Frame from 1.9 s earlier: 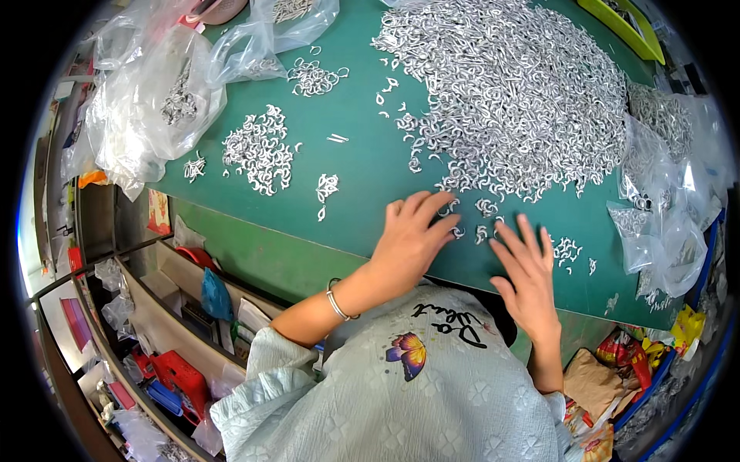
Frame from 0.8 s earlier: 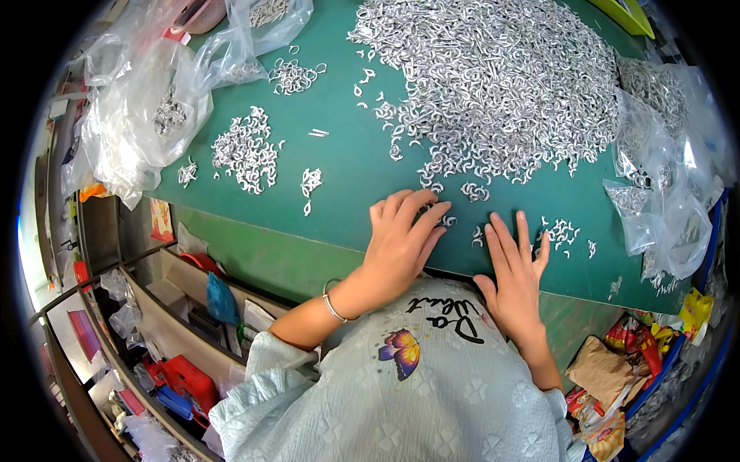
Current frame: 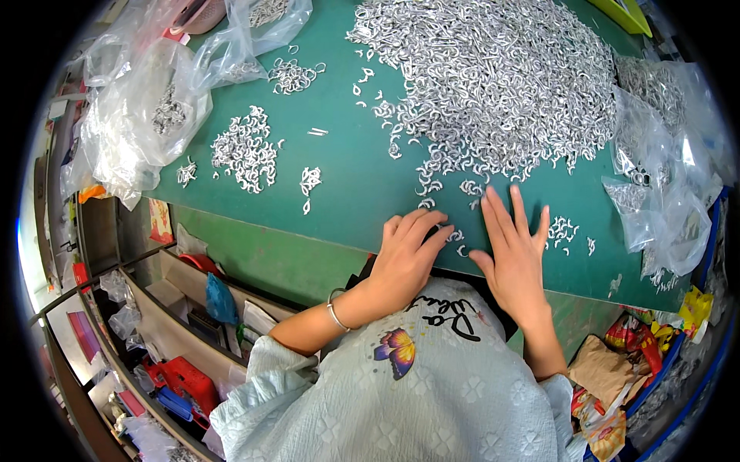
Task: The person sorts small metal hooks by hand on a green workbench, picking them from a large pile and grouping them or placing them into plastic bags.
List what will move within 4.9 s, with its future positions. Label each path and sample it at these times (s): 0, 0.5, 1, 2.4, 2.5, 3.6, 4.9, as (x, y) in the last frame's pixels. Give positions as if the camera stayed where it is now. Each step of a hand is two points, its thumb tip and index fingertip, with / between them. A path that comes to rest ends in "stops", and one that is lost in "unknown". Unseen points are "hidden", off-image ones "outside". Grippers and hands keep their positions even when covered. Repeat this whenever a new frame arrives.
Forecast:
left hand: (430, 248)/(450, 222) (418, 224)/(455, 195) (422, 221)/(449, 194) (412, 234)/(430, 203) (414, 234)/(433, 203) (410, 240)/(419, 220) (471, 263)/(490, 240)
right hand: (472, 257)/(485, 203) (478, 269)/(487, 221) (471, 259)/(468, 214) (461, 263)/(462, 214) (458, 260)/(458, 211) (459, 269)/(458, 222) (500, 277)/(516, 230)

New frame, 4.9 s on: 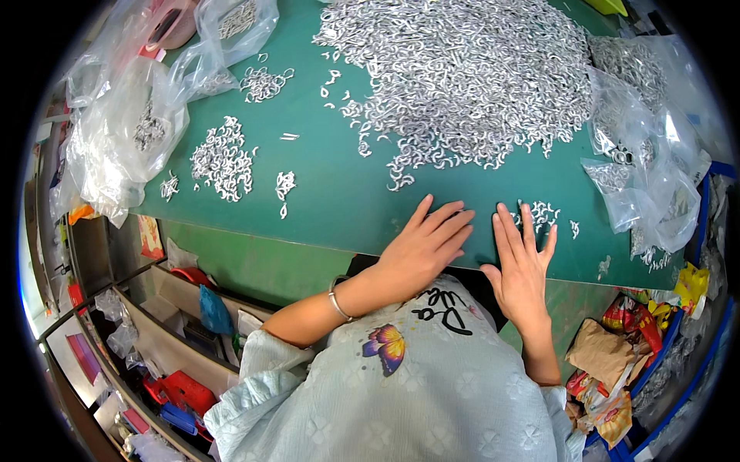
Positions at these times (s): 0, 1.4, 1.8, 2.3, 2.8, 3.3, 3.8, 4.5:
left hand: (453, 255)/(470, 231) (391, 212)/(392, 186) (387, 221)/(390, 197) (404, 231)/(409, 208) (411, 242)/(415, 223) (389, 221)/(386, 193) (392, 222)/(389, 192) (397, 224)/(393, 207)
right hand: (484, 267)/(497, 219) (452, 250)/(453, 201) (467, 238)/(461, 214) (469, 225)/(473, 218) (453, 233)/(455, 222) (457, 207)/(461, 170) (437, 263)/(431, 213) (443, 242)/(441, 205)

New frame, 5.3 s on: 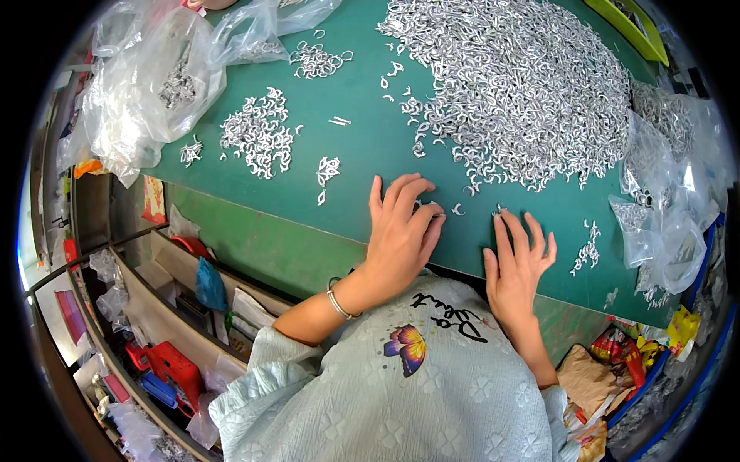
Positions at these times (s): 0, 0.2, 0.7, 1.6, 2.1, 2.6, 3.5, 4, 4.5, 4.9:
small cluster of silver metal hooks: hidden hidden (430, 217) (406, 212) hidden hidden hidden (398, 211) (398, 211) (392, 208)
left hand: (437, 223)/(438, 212) (437, 220)/(440, 211) (445, 235)/(453, 221) (431, 238)/(458, 217) (439, 230)/(442, 214) (435, 240)/(440, 199) (439, 232)/(451, 203) (450, 242)/(458, 225) (457, 252)/(467, 235) (445, 246)/(455, 230)
right hand: (489, 254)/(497, 224) (493, 263)/(503, 233) (492, 261)/(501, 231) (486, 276)/(508, 235) (451, 264)/(468, 217) (442, 268)/(449, 220) (481, 255)/(491, 209) (488, 249)/(501, 206) (489, 256)/(491, 217) (482, 264)/(493, 221)

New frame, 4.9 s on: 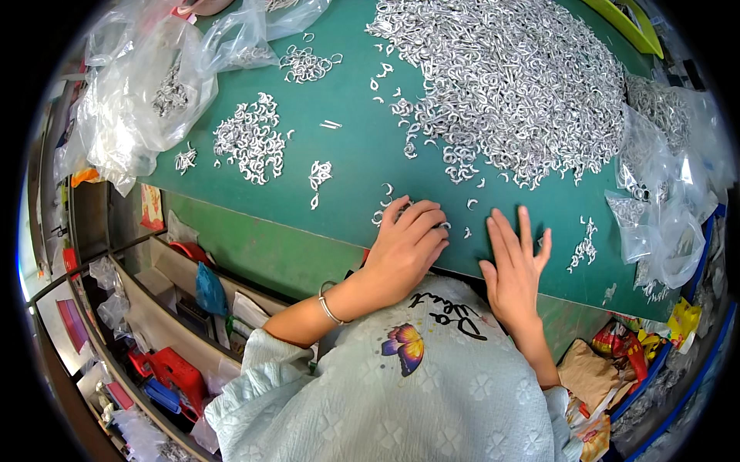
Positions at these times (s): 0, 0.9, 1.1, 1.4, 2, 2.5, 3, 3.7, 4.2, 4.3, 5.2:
left hand: (440, 247)/(450, 230) (422, 236)/(435, 220) (433, 231)/(446, 209) (435, 228)/(447, 202) (462, 239)/(486, 210) (456, 249)/(484, 225) (429, 240)/(439, 226) (437, 228)/(445, 214) (434, 231)/(442, 216) (433, 231)/(441, 216) (429, 238)/(436, 225)
right hand: (478, 264)/(488, 220) (479, 251)/(500, 208) (469, 235)/(492, 191) (468, 247)/(486, 200) (488, 263)/(509, 220) (531, 262)/(536, 238) (497, 254)/(515, 217) (472, 263)/(481, 216) (447, 282)/(447, 235) (448, 273)/(449, 225) (469, 248)/(469, 206)

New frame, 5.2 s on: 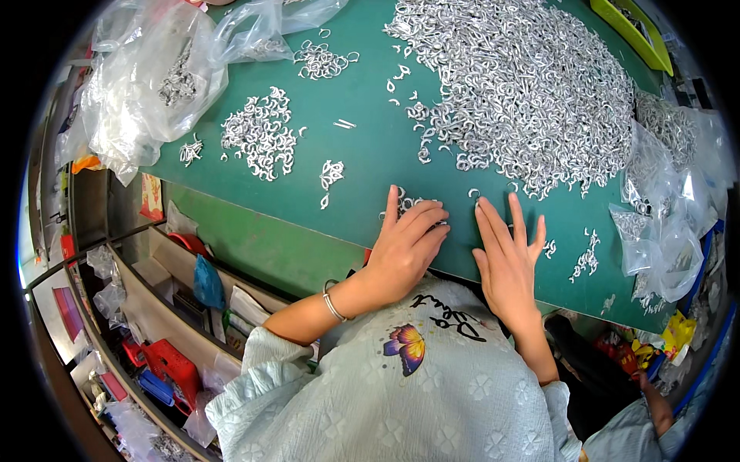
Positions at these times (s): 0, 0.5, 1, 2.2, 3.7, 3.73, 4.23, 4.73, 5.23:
small cluster of silver metal hooks: (406, 206) (399, 213) (401, 207) hidden (402, 208) (402, 209) (401, 209) (418, 216) (419, 213)
left hand: (436, 242)/(444, 230) (454, 233)/(474, 213) (443, 243)/(452, 223) (423, 224)/(438, 205) (461, 254)/(468, 231) (460, 253)/(467, 229) (455, 257)/(468, 237) (425, 242)/(432, 214) (418, 247)/(420, 220)
right hand: (475, 253)/(478, 212) (508, 269)/(528, 233) (474, 243)/(497, 196) (444, 276)/(471, 223) (466, 285)/(488, 237) (466, 284)/(489, 236) (491, 250)/(518, 207) (475, 256)/(494, 210) (462, 272)/(478, 223)

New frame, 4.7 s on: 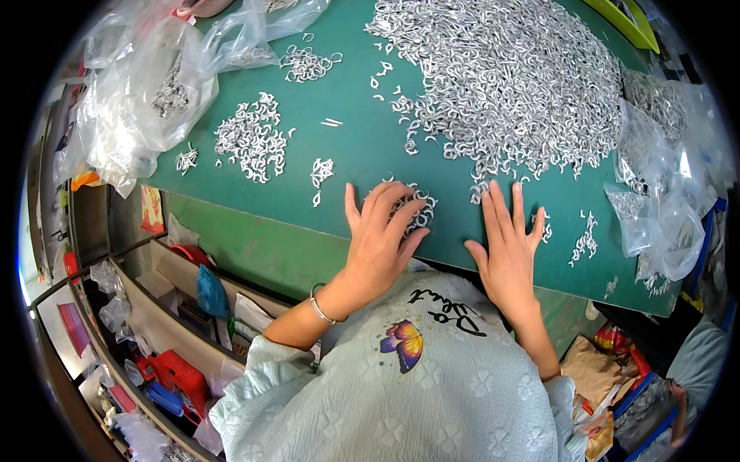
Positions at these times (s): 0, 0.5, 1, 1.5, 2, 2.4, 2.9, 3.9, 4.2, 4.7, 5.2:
small cluster of silver metal hooks: (410, 208) (411, 206) (415, 203) (418, 201) (405, 196) (399, 205) (419, 204) (402, 193) stops
small silver metal hook: hidden hidden hidden hidden (453, 215) (475, 240) (524, 236) stops
small silver metal hook: hidden hidden hidden hidden hidden hidden hidden hidden (431, 220) (442, 222) (457, 233)
left hand: (419, 234)/(423, 205) (413, 239)/(412, 211) (420, 230)/(421, 220) (418, 218)/(420, 208) (430, 215)/(432, 203) (468, 240)/(469, 218) (439, 233)/(443, 212) (404, 215)/(409, 204) (421, 222)/(425, 212) (429, 224)/(433, 216) (444, 233)/(449, 224)
right hand: (471, 245)/(486, 198) (459, 262)/(472, 211) (460, 252)/(466, 213) (442, 231)/(439, 209) (463, 231)/(463, 212) (473, 247)/(478, 236) (521, 241)/(528, 231) (427, 231)/(429, 215) (434, 225)/(436, 214) (448, 228)/(451, 222) (463, 232)/(462, 216)

